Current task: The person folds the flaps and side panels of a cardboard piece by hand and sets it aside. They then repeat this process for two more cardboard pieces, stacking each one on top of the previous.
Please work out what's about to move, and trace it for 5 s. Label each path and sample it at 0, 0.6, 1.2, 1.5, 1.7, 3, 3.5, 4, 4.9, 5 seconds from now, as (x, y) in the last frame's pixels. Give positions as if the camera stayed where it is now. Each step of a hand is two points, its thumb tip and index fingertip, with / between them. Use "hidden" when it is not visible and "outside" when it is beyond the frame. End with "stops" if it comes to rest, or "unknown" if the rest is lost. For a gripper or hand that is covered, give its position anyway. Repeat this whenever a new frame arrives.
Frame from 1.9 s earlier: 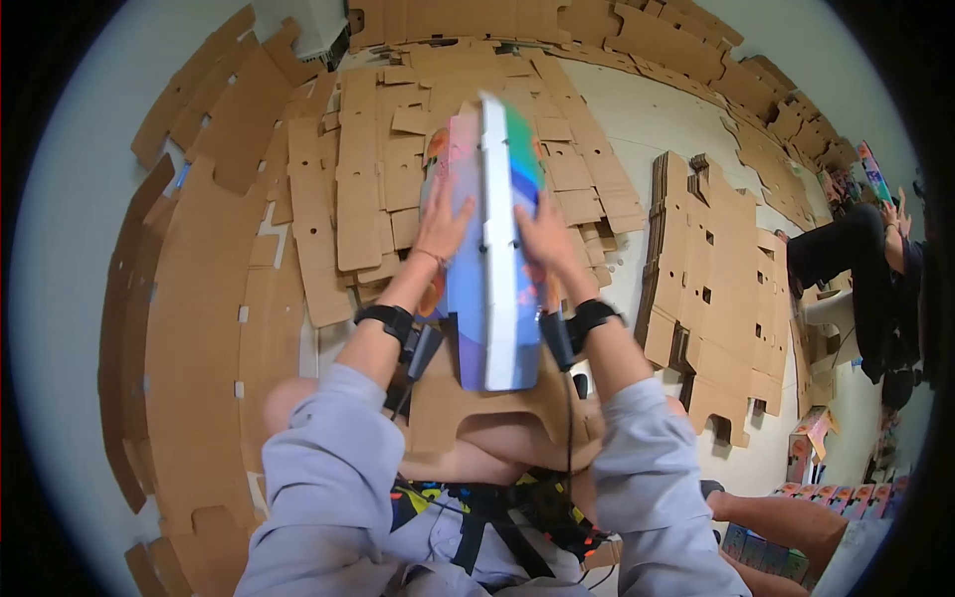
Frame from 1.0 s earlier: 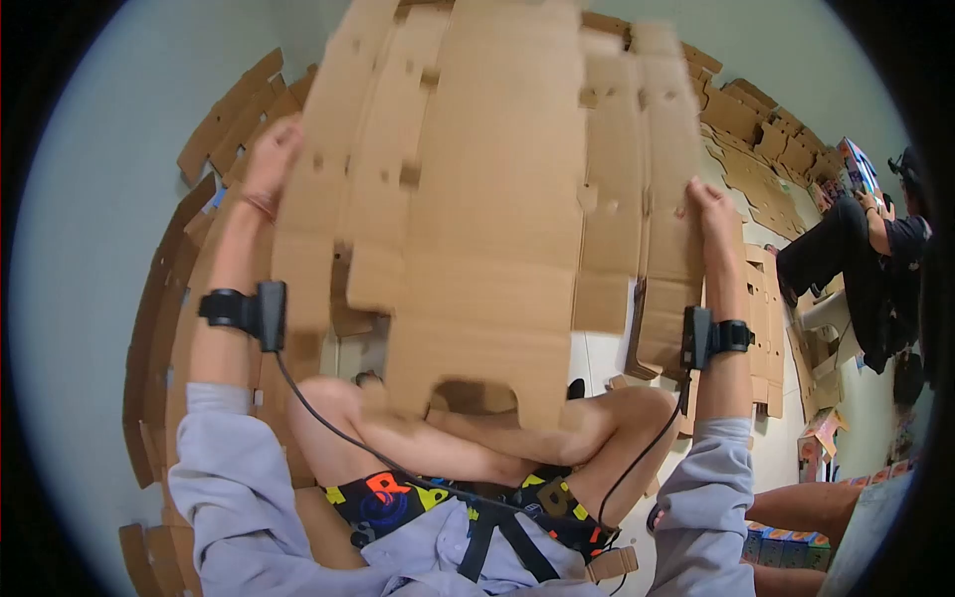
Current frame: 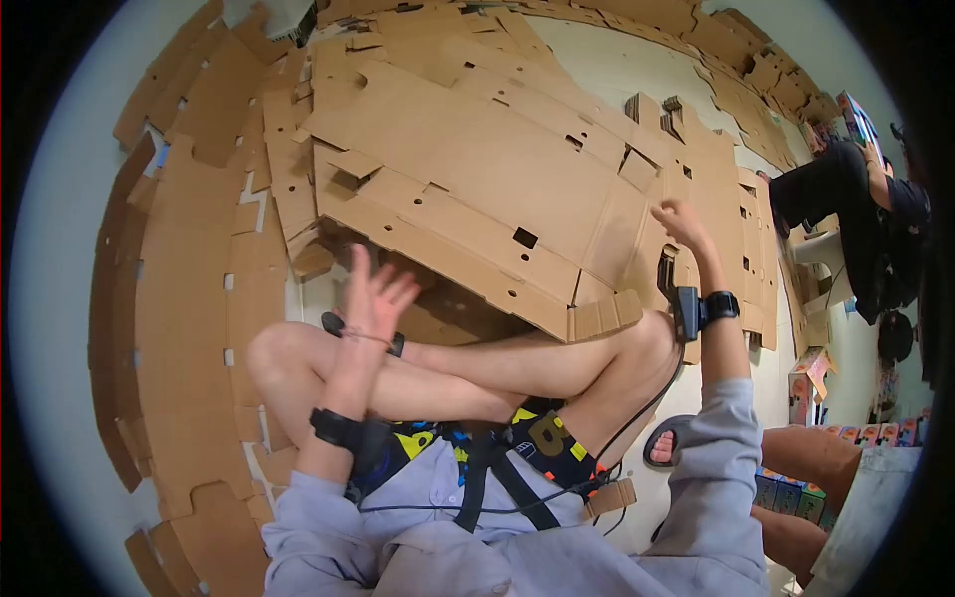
cardboard box blank with pink, green and purple print: (485, 164) (497, 149) (454, 74) (450, 126) (444, 128) (437, 129) (434, 126) (431, 130) (430, 99) (433, 103)
left hand: (361, 251)/(364, 260) (491, 262)/(469, 221) (272, 90)/(263, 93) (321, 184)/(303, 177) (382, 217)/(365, 219) (400, 212)/(398, 201) (390, 221)/(401, 209) (384, 223)/(397, 203) (398, 185)/(398, 188) (396, 191)/(400, 186)
right hand: (649, 212)/(661, 215) (656, 251)/(662, 268) (661, 197)/(655, 202) (576, 200)/(585, 208) (542, 227)/(566, 231) (515, 203)/(512, 200) (526, 213)/(517, 206) (523, 221)/(512, 205) (510, 176)/(503, 185) (513, 177)/(501, 190)

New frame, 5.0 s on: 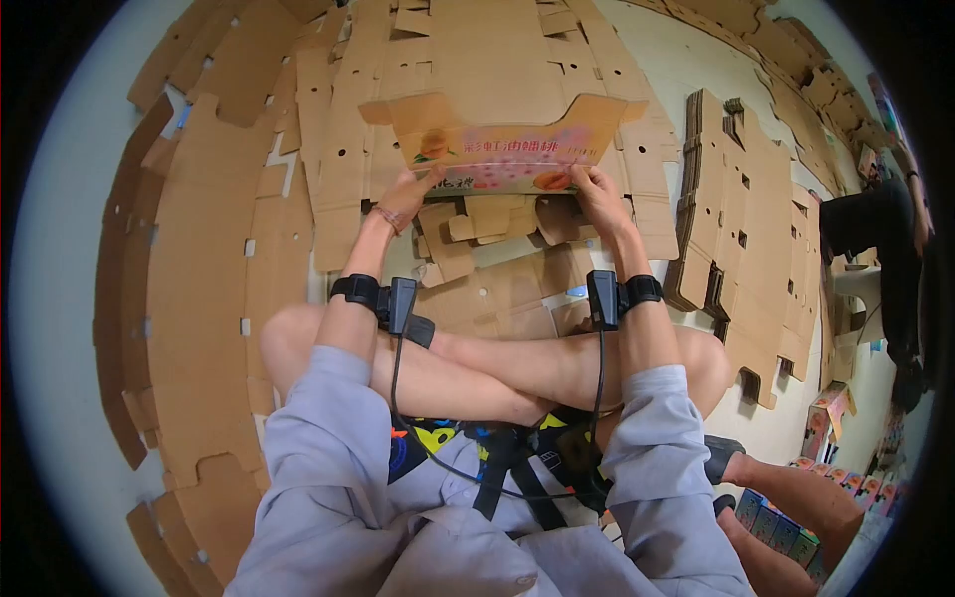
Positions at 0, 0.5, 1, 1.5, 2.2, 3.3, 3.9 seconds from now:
cardboard box blank with pink, green and purple print: (489, 72) (488, 63) (488, 80) (495, 89) (499, 88) (502, 119) (503, 125)
left hand: (441, 167)/(445, 160) (454, 151)/(424, 148) (452, 146)/(430, 119) (473, 157)/(454, 130) (480, 160)/(464, 131) (324, 173)/(305, 151) (334, 197)/(329, 149)
right hand: (573, 165)/(558, 177) (555, 147)/(573, 151) (551, 148)/(562, 134) (529, 161)/(551, 147) (529, 168)/(552, 142) (691, 210)/(688, 191) (672, 230)/(674, 202)

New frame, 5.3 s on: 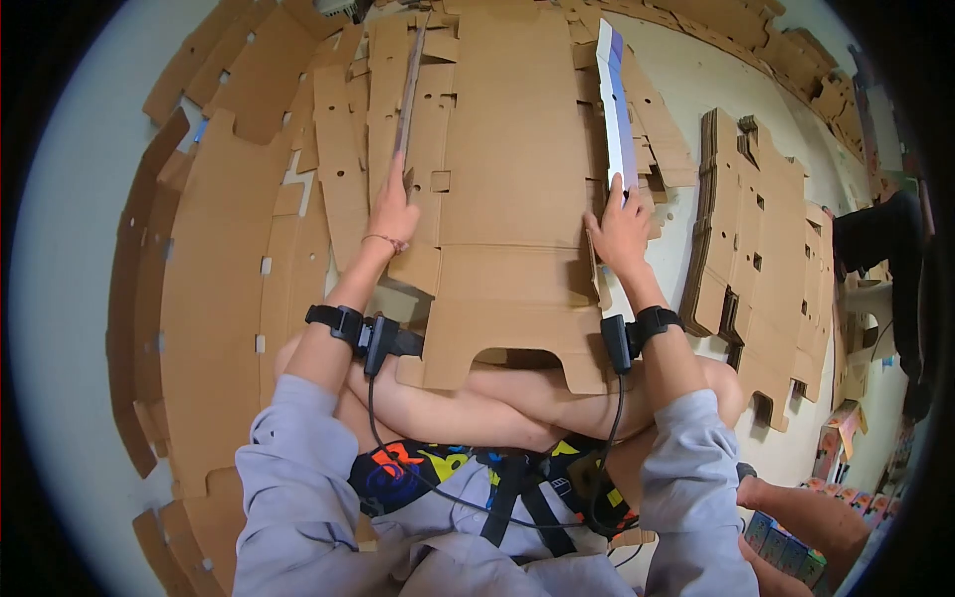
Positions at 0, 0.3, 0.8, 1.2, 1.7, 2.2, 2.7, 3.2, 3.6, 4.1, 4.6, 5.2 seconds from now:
left hand: (403, 205)/(398, 155) (405, 211)/(396, 152) (414, 239)/(409, 154) (406, 257)/(417, 176) (411, 238)/(414, 176) (409, 220)/(411, 172) (462, 224)/(436, 186) (431, 187)/(425, 160) (444, 195)/(430, 158) (439, 195)/(427, 162) stops
right hand: (589, 218)/(622, 179) (598, 224)/(634, 170) (619, 257)/(639, 175) (627, 236)/(659, 175) (636, 242)/(659, 186) (626, 227)/(645, 191) (573, 222)/(614, 191) (602, 192)/(621, 176) (585, 199)/(612, 175) (594, 201)/(612, 176) stops

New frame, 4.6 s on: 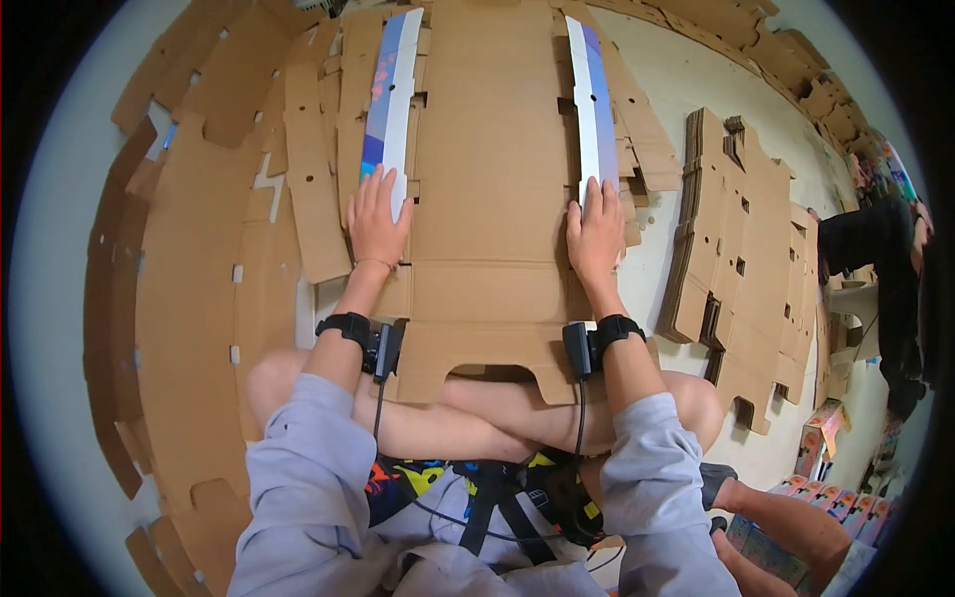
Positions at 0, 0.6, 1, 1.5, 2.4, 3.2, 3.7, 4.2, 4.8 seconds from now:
cardboard box blank with pink, green and purple print: (492, 146) (491, 150) (490, 151) (489, 144) (491, 155) (490, 144) (512, 127) (785, 174) (762, 252)
left hand: (408, 202)/(392, 170) (407, 204)/(391, 171) (408, 213)/(391, 180) (360, 186)/(347, 167) (341, 222)/(329, 165) (328, 208)/(322, 191) (336, 187)/(331, 176) (714, 103)/(696, 103) (696, 255)/(686, 220)
right hand: (577, 205)/(596, 181) (573, 206)/(592, 179) (571, 211)/(589, 182) (611, 193)/(628, 171) (645, 269)/(657, 288) (658, 294)/(671, 265) (744, 211)/(744, 187) (886, 312)/(891, 307) (719, 381)/(747, 378)

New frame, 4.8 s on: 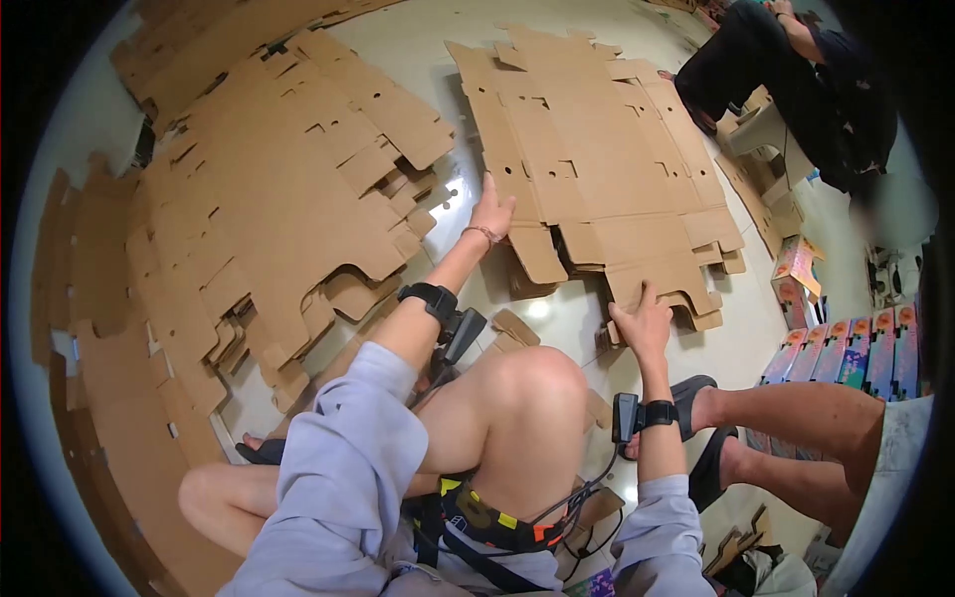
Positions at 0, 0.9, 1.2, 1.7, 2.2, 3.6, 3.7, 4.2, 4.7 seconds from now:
cardboard box blank with blue print: (276, 187) (276, 187) (276, 187) (276, 187) (245, 187) (242, 208) (245, 206) (253, 203) (250, 211)
left hand: (513, 198)/(487, 170) (520, 225)/(502, 186) (373, 298)/(380, 258) (269, 402)/(263, 397) (283, 378)/(266, 345) (247, 409)/(233, 359) (247, 400)/(239, 354) (221, 348)/(198, 336) (274, 369)/(251, 324)
right hand: (615, 309)/(652, 286) (613, 313)/(650, 299) (612, 316)/(643, 294) (315, 276)/(334, 229) (376, 295)/(365, 250) (339, 294)/(369, 276) (344, 293)/(368, 269) (334, 258)/(352, 219) (323, 248)/(330, 242)

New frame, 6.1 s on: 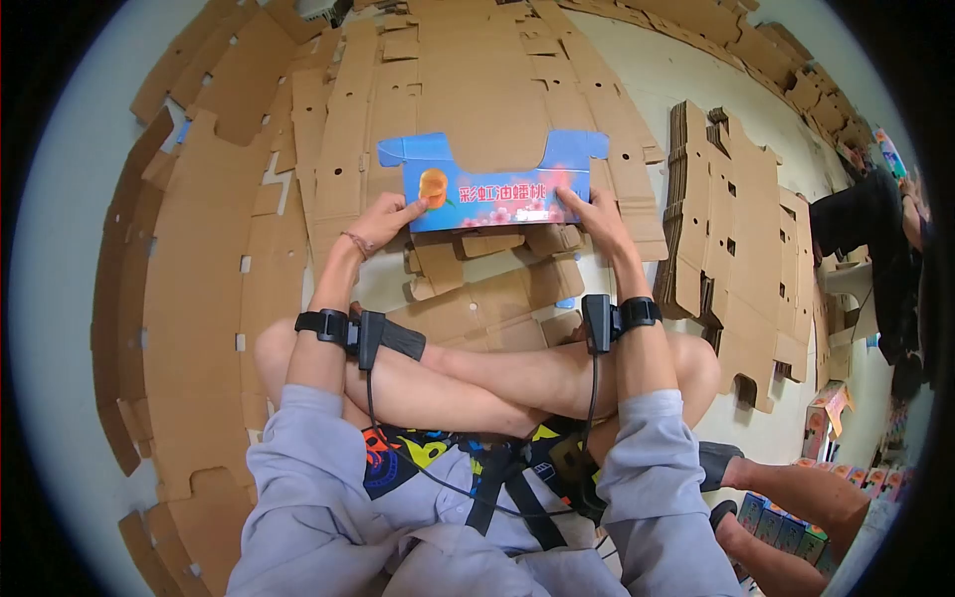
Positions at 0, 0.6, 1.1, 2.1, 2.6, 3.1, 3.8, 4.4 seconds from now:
cardboard box blank with blue print: (486, 97) (489, 103) (489, 100) (495, 95) (498, 110) (496, 118) (494, 113) (494, 141)
left hand: (427, 208)/(421, 224) (450, 204)/(442, 202) (450, 180)/(439, 188) (448, 187)/(442, 162) (462, 197)/(449, 179) (488, 212)/(477, 177) (489, 211)/(477, 177) (299, 180)/(291, 179)
right hand: (557, 194)/(556, 195) (563, 173)/(556, 181) (553, 176)/(545, 191) (543, 200)/(550, 176) (527, 206)/(543, 186) (515, 204)/(545, 182) (514, 204)/(543, 180) (652, 236)/(664, 233)

